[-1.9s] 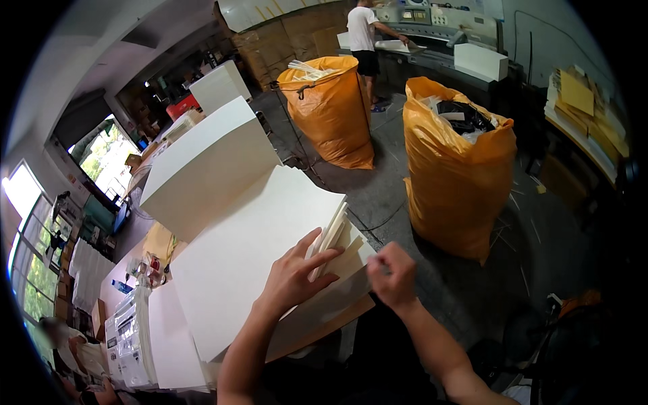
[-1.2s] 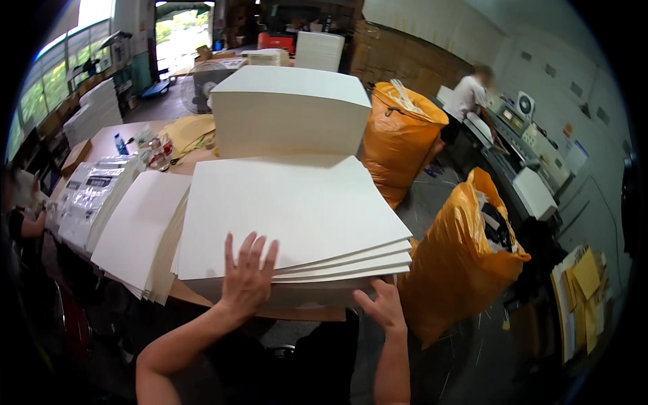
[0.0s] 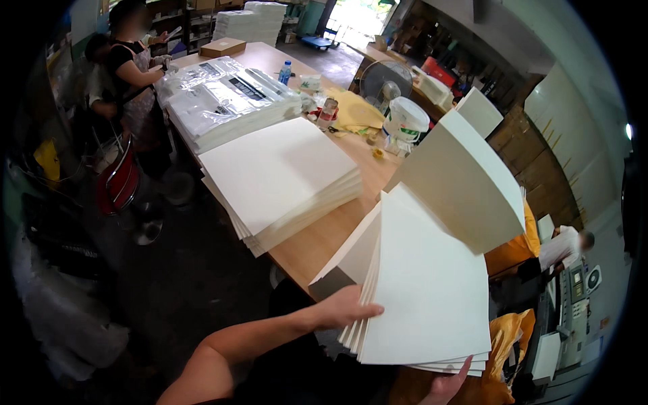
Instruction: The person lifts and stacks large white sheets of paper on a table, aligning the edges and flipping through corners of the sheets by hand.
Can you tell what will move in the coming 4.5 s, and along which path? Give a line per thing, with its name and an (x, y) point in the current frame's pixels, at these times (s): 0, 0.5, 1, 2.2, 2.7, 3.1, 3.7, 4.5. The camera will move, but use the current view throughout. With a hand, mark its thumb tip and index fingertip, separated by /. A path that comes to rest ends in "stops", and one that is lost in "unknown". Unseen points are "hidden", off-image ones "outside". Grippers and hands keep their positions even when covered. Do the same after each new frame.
batch of large white paper sheets: (430, 289) (371, 207) (283, 156) (321, 182) stops
batch of large white paper sheets: hidden (447, 302) (447, 302) (453, 298) (452, 298) (446, 295) (470, 310) (476, 311)
left hand: (383, 310)/(383, 299) (284, 249)/(290, 234) (234, 200)/(242, 193) (325, 236)/(336, 226) (317, 231)/(327, 223) (403, 281)/(411, 268) (444, 332)/(451, 333) (440, 341)/(459, 328)
right hand: (472, 358)/(467, 349) (434, 249)/(436, 239) (327, 175)/(327, 176) (454, 355)/(458, 348) (455, 355)/(459, 347) (460, 362)/(454, 354) (472, 345)/(465, 361) (488, 340)/(478, 352)

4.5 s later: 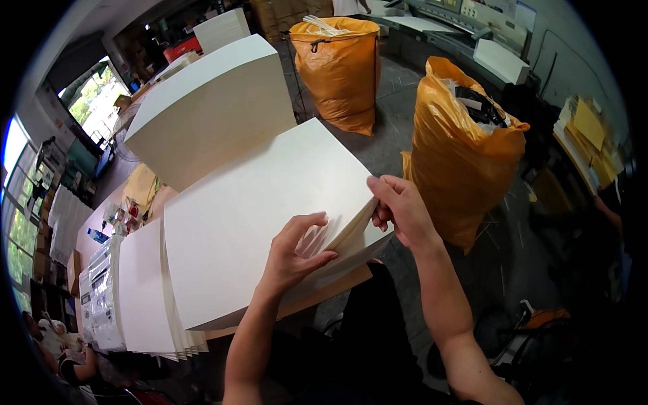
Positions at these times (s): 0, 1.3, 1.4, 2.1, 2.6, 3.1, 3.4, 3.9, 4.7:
left hand: (330, 250)/(325, 216) (335, 253)/(333, 225) (332, 241)/(329, 216) (338, 259)/(349, 227) (337, 244)/(339, 212) (326, 233)/(339, 222) (347, 252)/(340, 224) (341, 249)/(341, 220) (340, 247)/(340, 219)
right hand: (371, 180)/(383, 203) (372, 179)/(379, 202) (362, 185)/(373, 207) (356, 261)/(346, 249) (395, 220)/(403, 219) (371, 192)/(386, 212) (371, 187)/(377, 208) (384, 179)/(383, 207) (370, 186)/(383, 207)

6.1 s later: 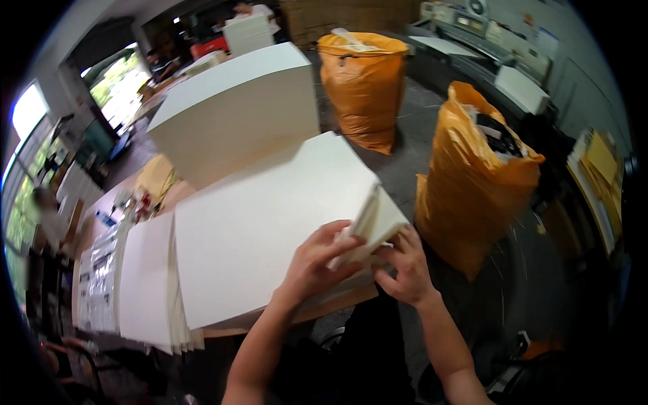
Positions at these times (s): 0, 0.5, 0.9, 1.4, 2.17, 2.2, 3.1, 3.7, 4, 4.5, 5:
batch of large white paper sheets: (271, 225) (264, 228) (260, 232) (271, 233) (278, 231) (278, 231) (281, 226) stops
left hand: (356, 268)/(365, 242) (371, 259)/(368, 221) (365, 252)/(389, 230) (362, 254)/(368, 240) (368, 269)/(372, 239) (368, 269)/(372, 238) (358, 266)/(370, 242) stops
right hand: (376, 263)/(381, 252) (391, 260)/(388, 251) (418, 228)/(429, 245) (404, 217)/(409, 238) (417, 211)/(413, 238) (420, 210)/(414, 237) (400, 214)/(402, 237) (397, 213)/(401, 233) (405, 215)/(406, 237) (393, 214)/(392, 233) (363, 278)/(359, 260)

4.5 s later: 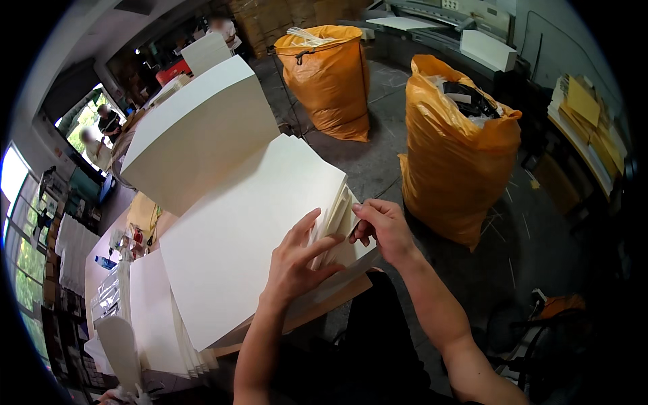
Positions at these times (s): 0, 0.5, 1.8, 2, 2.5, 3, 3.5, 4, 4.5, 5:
batch of large white paper sheets: (248, 238) (251, 237) (251, 262) (248, 264) (165, 291) (155, 317) (156, 313) (150, 312) stops
batch of large white paper sheets: hidden hidden hidden hidden (252, 246) (252, 246) (252, 246) (273, 238) (268, 240) (264, 241)
left hand: (338, 265)/(340, 240) (336, 263)/(344, 240) (232, 339)/(244, 334) (239, 337)/(252, 318) (202, 367)/(199, 353) (176, 361)/(179, 354) (171, 360)/(177, 352) (241, 293)/(239, 280) (304, 260)/(312, 251) (326, 282)/(314, 249)
right hand: (358, 204)/(360, 224) (345, 273)/(338, 257) (371, 247)/(362, 231) (362, 233)/(346, 221) (210, 264)/(207, 252) (175, 290)/(180, 284) outside (403, 227)/(400, 232) (365, 222)/(384, 232) (352, 199)/(361, 215)

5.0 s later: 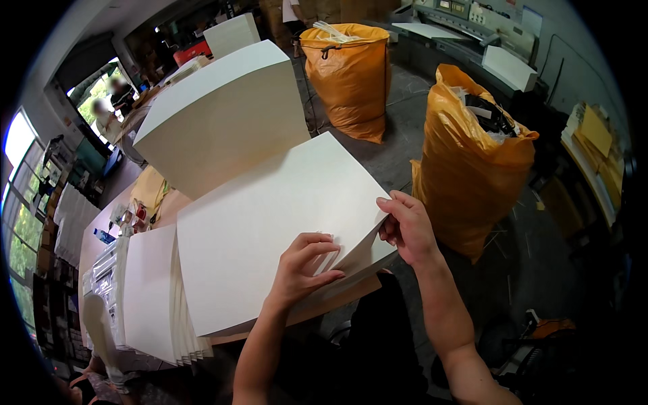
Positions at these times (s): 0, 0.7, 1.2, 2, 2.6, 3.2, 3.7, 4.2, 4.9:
left hand: (344, 278)/(336, 243) (345, 274)/(341, 246) (339, 264)/(339, 242) (344, 270)/(342, 245) (344, 272)/(351, 237) (339, 252)/(336, 220) (341, 254)/(347, 237) (350, 270)/(349, 239) (347, 263)/(350, 240)
right hand: (381, 197)/(388, 214) (378, 195)/(385, 217) (375, 198)/(384, 219) (380, 196)/(388, 218) (362, 276)/(357, 260) (396, 231)/(415, 236) (377, 203)/(387, 223) (376, 201)/(386, 220) (379, 197)/(388, 220)

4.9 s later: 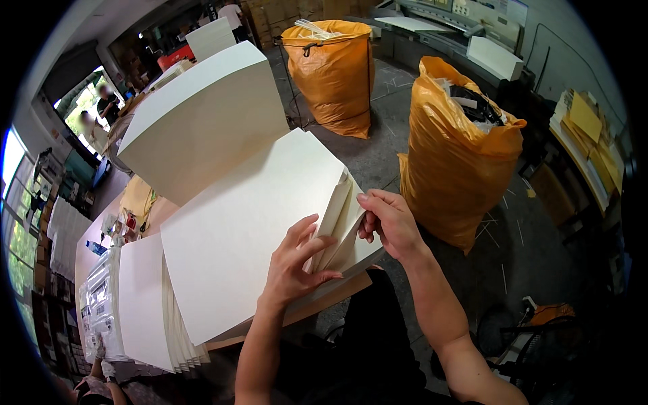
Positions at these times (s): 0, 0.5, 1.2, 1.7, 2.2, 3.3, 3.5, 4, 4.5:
left hand: (333, 263)/(334, 239) (328, 258)/(329, 233) (331, 260)/(333, 238) (335, 266)/(336, 242) (334, 271)/(350, 240) (341, 261)/(343, 236) (346, 267)/(342, 237) (333, 256)/(345, 233) (338, 265)/(344, 238)
right hand: (362, 193)/(372, 217) (358, 201)/(368, 223) (370, 195)/(379, 219) (367, 198)/(378, 220) (353, 279)/(343, 264) (364, 205)/(373, 223) (365, 204)/(373, 222) (370, 209)/(378, 226) (367, 204)/(374, 223)

